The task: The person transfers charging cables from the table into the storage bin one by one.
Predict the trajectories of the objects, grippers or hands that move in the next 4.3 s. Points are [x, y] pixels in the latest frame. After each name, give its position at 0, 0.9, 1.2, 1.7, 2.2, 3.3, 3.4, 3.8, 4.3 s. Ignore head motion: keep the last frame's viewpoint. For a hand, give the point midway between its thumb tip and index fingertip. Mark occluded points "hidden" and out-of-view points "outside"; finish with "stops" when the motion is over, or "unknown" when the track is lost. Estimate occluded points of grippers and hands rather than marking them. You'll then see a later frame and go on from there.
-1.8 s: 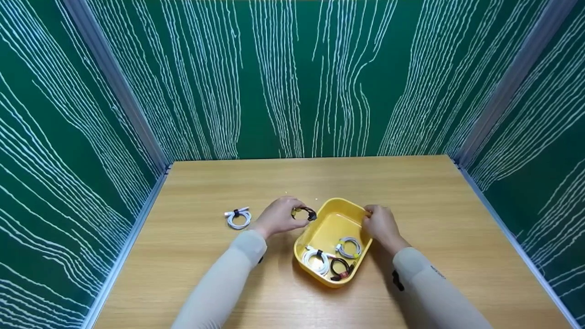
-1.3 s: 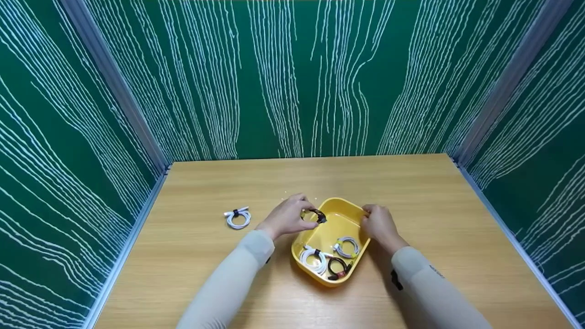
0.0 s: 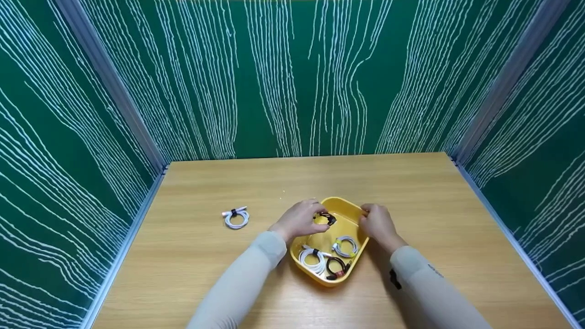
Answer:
coiled black charging cable: [324, 219] [331, 227] [331, 230] [329, 236] [327, 241] [322, 243] stops
left hand: [340, 219] [344, 228] [346, 231] [342, 237] [340, 242] [341, 233] [340, 230] [333, 224] [319, 222]

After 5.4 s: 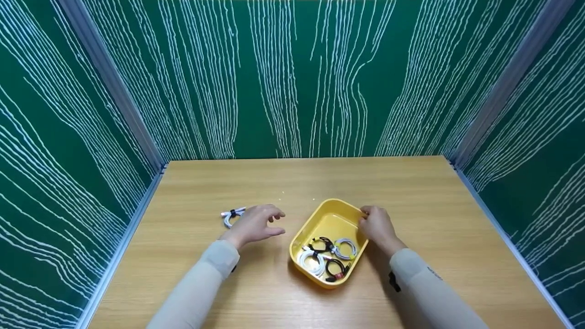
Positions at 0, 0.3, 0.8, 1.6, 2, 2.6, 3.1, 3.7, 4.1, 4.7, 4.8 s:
coiled white cable with black strap: [234, 217] [234, 217] [234, 217] [234, 217] [234, 217] [234, 217] [238, 218] [240, 219] [241, 218] [247, 212] [250, 212]
left hand: [298, 222] [290, 223] [280, 225] [265, 228] [259, 228] [257, 226] [254, 227] [252, 229] [254, 225] [261, 220] [262, 220]

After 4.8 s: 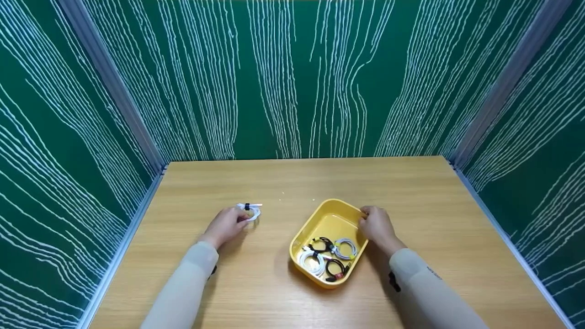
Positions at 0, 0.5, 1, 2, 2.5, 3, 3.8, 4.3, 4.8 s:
coiled white cable with black strap: [250, 212] [259, 209] [271, 207] [301, 207] [313, 211] [323, 217] [335, 223] [339, 225] [341, 224]
left hand: [262, 220] [271, 218] [284, 216] [313, 217] [324, 222] [333, 227] [347, 232] stops

